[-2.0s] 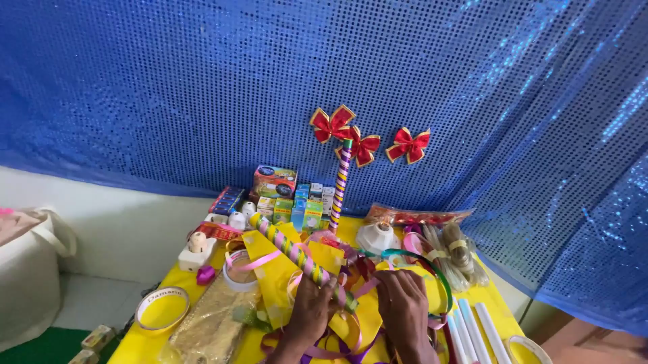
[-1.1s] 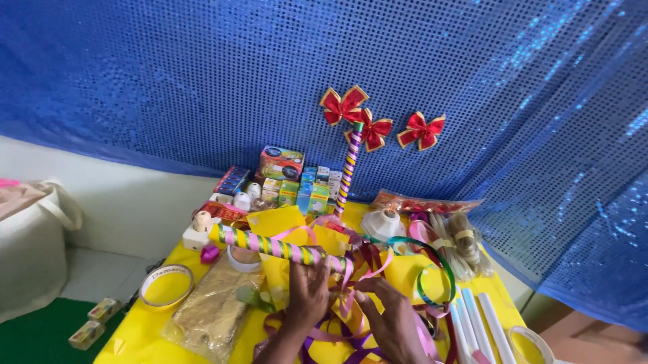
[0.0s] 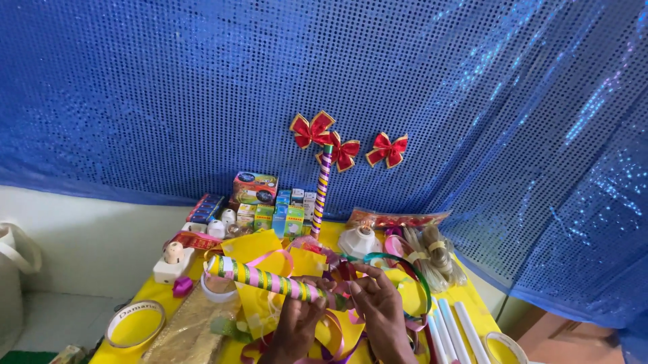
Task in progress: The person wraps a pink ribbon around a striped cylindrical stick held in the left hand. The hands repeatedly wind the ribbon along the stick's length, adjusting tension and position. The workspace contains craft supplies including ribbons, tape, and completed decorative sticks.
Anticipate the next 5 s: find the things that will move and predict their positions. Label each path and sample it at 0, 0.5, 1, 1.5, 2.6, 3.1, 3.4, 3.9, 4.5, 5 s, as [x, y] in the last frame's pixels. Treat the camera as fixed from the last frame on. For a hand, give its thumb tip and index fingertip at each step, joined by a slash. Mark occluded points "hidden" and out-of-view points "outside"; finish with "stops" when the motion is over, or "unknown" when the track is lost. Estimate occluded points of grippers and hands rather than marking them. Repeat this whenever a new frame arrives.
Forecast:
green, yellow and pink striped stick: [276, 284] [268, 284] [271, 285] [280, 282] [278, 276] [274, 280] [283, 281] [260, 278] [264, 279] [263, 274]
pink satin ribbon: [346, 287] [333, 293] [331, 303] [334, 297] [347, 276] [341, 293] [358, 271] [330, 297] [322, 296] [337, 299]
left hand: [324, 297]/[325, 288] [326, 296]/[314, 281] [318, 290]/[323, 291] [318, 286]/[319, 288] [317, 288]/[314, 285] [318, 292]/[317, 284] [324, 296]/[320, 299] [303, 279]/[298, 276] [292, 271]/[298, 278] [298, 275]/[301, 280]
right hand: [351, 283]/[352, 266] [333, 309]/[337, 292] [324, 322]/[329, 318] [340, 311]/[344, 316] [366, 275]/[364, 258] [347, 288]/[340, 318] [346, 278]/[341, 285] [332, 327]/[329, 331] [316, 342]/[308, 329] [354, 309]/[351, 302]

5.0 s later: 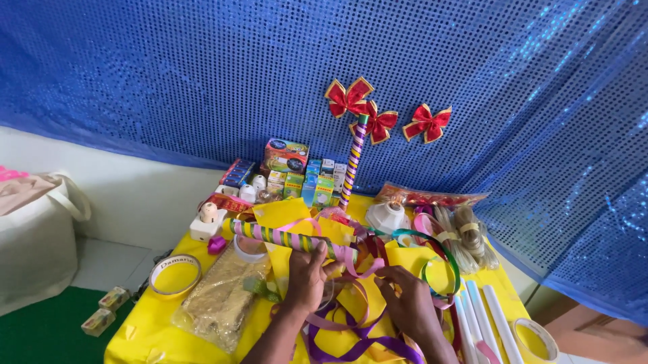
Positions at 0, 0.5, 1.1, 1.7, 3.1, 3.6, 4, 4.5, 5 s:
green, yellow and pink striped stick: [290, 240] [291, 243] [292, 242] [293, 243] [311, 242] [327, 247] [329, 247] [331, 249] [345, 241]
pink satin ribbon: [360, 270] [354, 267] [357, 272] [353, 275] [377, 256] [363, 282] [360, 291] [363, 289] [370, 290]
left hand: [324, 243]/[327, 248] [332, 249]/[339, 250] [339, 253]/[341, 251] [335, 252]/[335, 249] [344, 257]/[345, 258] [352, 273]/[353, 270] [360, 276]/[356, 287] [360, 275]/[353, 280] [363, 277]/[359, 272]
right hand: [378, 281]/[375, 274] [348, 284]/[352, 267] [356, 291]/[342, 292] [350, 296]/[339, 302] [388, 268]/[384, 286] [378, 282]/[370, 271] [351, 305]/[363, 271] [355, 296]/[360, 278] [367, 289]/[358, 283]

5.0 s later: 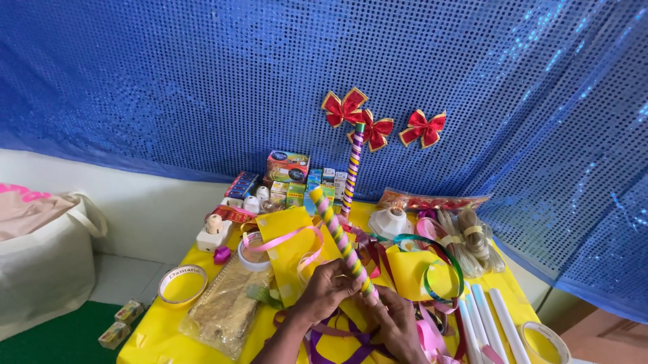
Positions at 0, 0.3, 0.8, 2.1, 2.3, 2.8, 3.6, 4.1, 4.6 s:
green, yellow and pink striped stick: [345, 249] [343, 250] [345, 250] [326, 250] [324, 250] [303, 248] [306, 250] [307, 250] [314, 249]
pink satin ribbon: [372, 297] [371, 298] [370, 300] [366, 289] [364, 286] [360, 274] [363, 278] stops
left hand: [363, 284]/[360, 279] [362, 284]/[361, 277] [362, 283]/[361, 279] [359, 277]/[355, 278] [354, 275]/[353, 265] [348, 261]/[350, 258] [351, 264]/[356, 258] stops
right hand: [368, 296]/[359, 290] [367, 299]/[359, 290] [365, 301]/[360, 291] [364, 304]/[371, 281] [365, 300]/[371, 292] [361, 297]/[356, 298] [360, 301]/[357, 309] stops

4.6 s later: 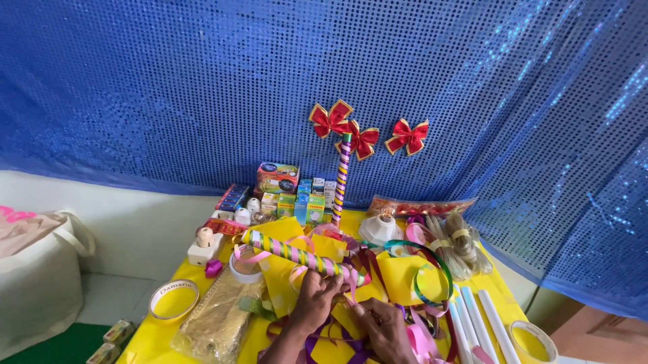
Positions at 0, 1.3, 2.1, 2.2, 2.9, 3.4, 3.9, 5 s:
green, yellow and pink striped stick: [304, 259] [305, 258] [285, 266] [285, 266] [284, 263] [287, 263] [288, 260] [284, 265]
pink satin ribbon: [352, 287] [357, 290] [346, 269] [348, 269] [344, 273] [346, 280] stops
left hand: [343, 275]/[348, 268] [347, 278]/[354, 274] [333, 269]/[338, 259] [333, 269]/[339, 256] [332, 277]/[322, 270] [333, 268]/[335, 277] stops
right hand: [354, 306]/[350, 316] [357, 309]/[353, 314] [342, 282]/[340, 282] [344, 280]/[340, 285] [344, 286]/[338, 299] [341, 294]/[340, 298] [351, 294]/[343, 301] [343, 293]/[337, 295]

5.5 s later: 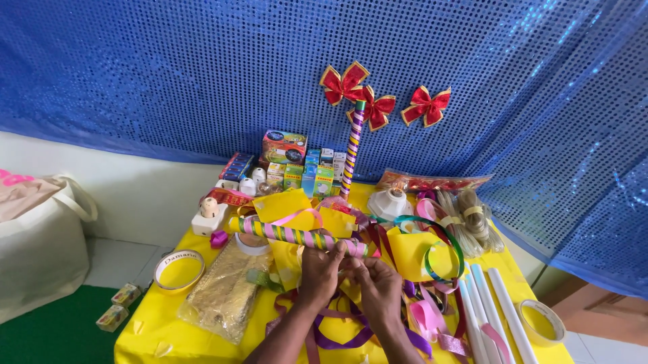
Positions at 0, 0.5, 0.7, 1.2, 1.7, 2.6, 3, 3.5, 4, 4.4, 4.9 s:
green, yellow and pink striped stick: [298, 237] [296, 238] [299, 240] [297, 239] [296, 243] [268, 241] [272, 240] [288, 243] [296, 241] stops
pink satin ribbon: [356, 252] [361, 247] [363, 248] [361, 249] [357, 252] [340, 256] [337, 250] [352, 252] stops
left hand: [343, 242]/[341, 247] [352, 248]/[356, 241] [358, 251]/[357, 240] [354, 249]/[355, 239] [350, 247]/[349, 253] [305, 224]/[315, 233] [317, 227]/[322, 244] [342, 242]/[338, 240] [346, 245]/[334, 265] [346, 242]/[341, 248] [346, 246]/[341, 263]
right hand: [353, 262]/[347, 263] [361, 258]/[355, 264] [375, 247]/[366, 257] [365, 256]/[358, 264] [356, 266]/[351, 267] [358, 281]/[355, 288] [361, 281]/[370, 264] [348, 265]/[346, 279] [348, 268]/[347, 280] [346, 269]/[341, 276] [348, 270]/[347, 287]

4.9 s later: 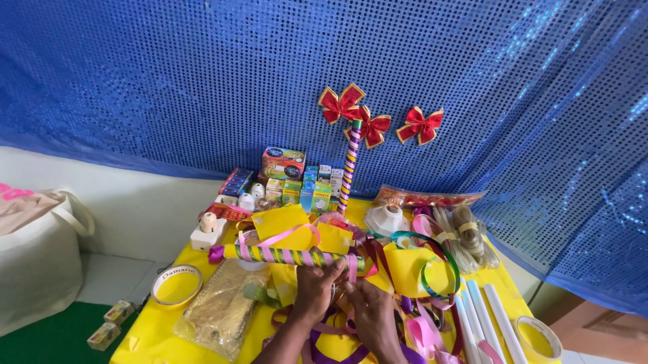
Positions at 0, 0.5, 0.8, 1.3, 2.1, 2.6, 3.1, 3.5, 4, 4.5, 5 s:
green, yellow and pink striped stick: [294, 258] [294, 256] [294, 256] [285, 257] [300, 255] [295, 253] [284, 257] [290, 259] [295, 257] [274, 257] [283, 256]
pink satin ribbon: [352, 270] [349, 266] [350, 265] [349, 269] [348, 268] [353, 266] [354, 256] [357, 261] [366, 249] [350, 270] [347, 278]
left hand: [344, 261]/[339, 278] [339, 259]/[335, 277] [339, 260]/[330, 282] [338, 255]/[333, 247] [338, 260]/[324, 276] [340, 264]/[339, 263] [337, 260]/[329, 260] [347, 267]/[344, 263] [350, 269]/[348, 265] [327, 248]/[326, 244] [328, 254]/[331, 255]
right hand: [345, 285]/[345, 302] [349, 277]/[345, 277] [349, 271]/[348, 275] [343, 289]/[344, 312] [355, 272]/[361, 287] [359, 254]/[355, 247] [377, 271]/[384, 260] [368, 260]/[352, 276] [367, 257]/[360, 260] [374, 288]/[368, 291] [358, 305]/[349, 305]

